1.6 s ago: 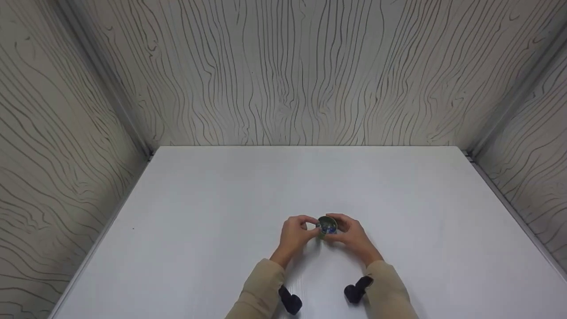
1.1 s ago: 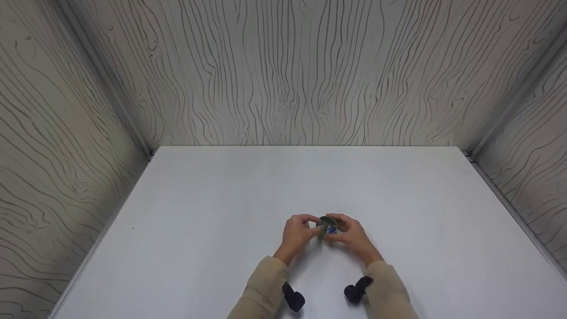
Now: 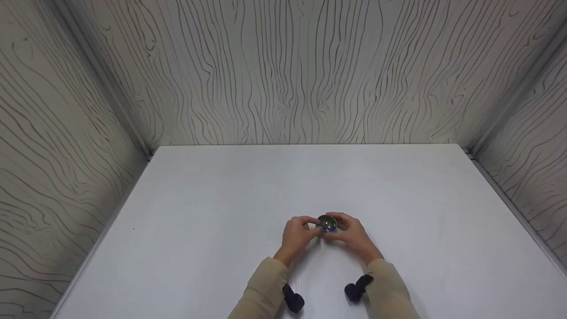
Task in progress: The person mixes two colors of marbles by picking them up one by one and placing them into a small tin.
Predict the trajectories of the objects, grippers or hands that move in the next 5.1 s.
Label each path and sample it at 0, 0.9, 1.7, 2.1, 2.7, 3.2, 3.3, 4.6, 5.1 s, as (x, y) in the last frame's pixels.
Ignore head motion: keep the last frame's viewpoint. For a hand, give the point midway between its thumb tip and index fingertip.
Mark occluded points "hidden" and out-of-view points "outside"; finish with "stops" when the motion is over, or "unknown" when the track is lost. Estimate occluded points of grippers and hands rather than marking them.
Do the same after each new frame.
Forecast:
left hand: (327, 234) (321, 232) (310, 226) (303, 226) (294, 231) (292, 236) stops

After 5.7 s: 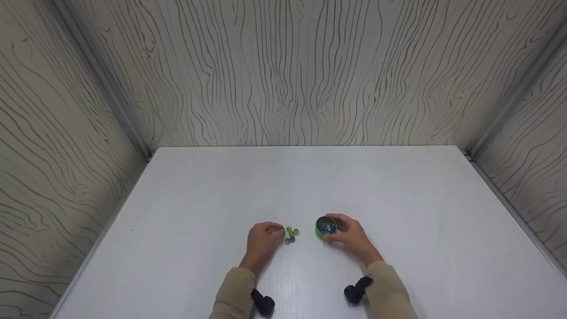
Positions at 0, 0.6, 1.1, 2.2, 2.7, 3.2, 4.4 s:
blue glass marble: (283, 229) (285, 225) (291, 222) (303, 222) (306, 221) (313, 222) (321, 224)
left hand: (290, 237) (293, 233) (299, 230) (311, 229) (314, 229) (319, 228) (328, 231)

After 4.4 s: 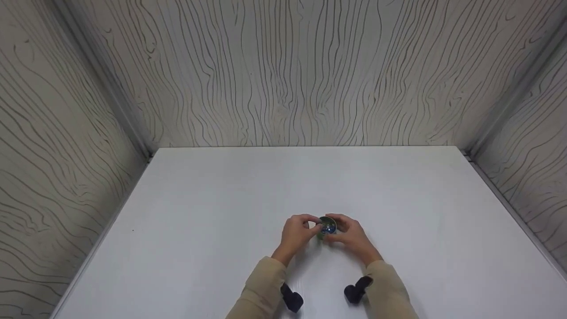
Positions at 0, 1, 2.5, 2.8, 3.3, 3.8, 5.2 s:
left hand: (328, 232) (330, 232) (310, 227) (306, 228) (299, 230) (293, 236) (294, 249)

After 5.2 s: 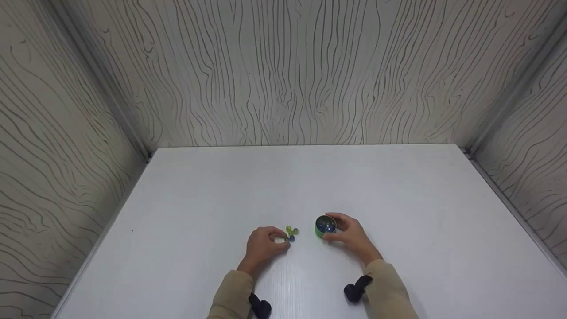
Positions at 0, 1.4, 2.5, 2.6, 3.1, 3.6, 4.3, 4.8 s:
gray-blue glass marble: (287, 239) (286, 237) (300, 228) (301, 228) (306, 225) (308, 223) (312, 221) (313, 222)
left hand: (293, 248) (293, 244) (307, 237) (309, 236) (314, 234) (316, 232) (319, 230) (321, 229)

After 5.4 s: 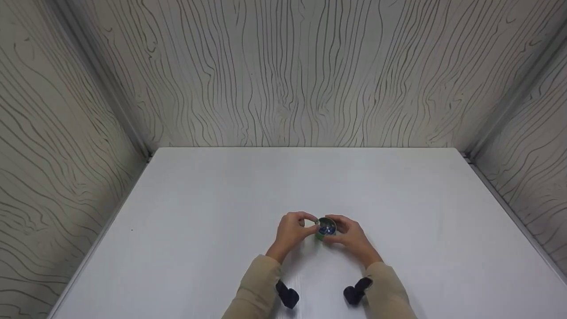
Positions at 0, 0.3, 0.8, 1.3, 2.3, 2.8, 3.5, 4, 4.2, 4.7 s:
left hand: (324, 231) (326, 231) (327, 232) (329, 233) (324, 230) (316, 230) (308, 228) (302, 228) (299, 228) (294, 233)

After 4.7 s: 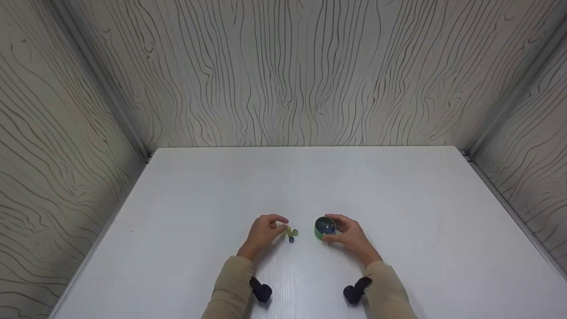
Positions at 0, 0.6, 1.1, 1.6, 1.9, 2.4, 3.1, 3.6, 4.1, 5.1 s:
yellow-green glass marble: (289, 229) (289, 229) (288, 229) (288, 228) (287, 228) (287, 227) (289, 225) (292, 224) (296, 225) (300, 224)
left hand: (294, 232) (293, 235) (293, 236) (293, 236) (294, 236) (294, 235) (296, 233) (299, 233) (303, 233) (308, 232)

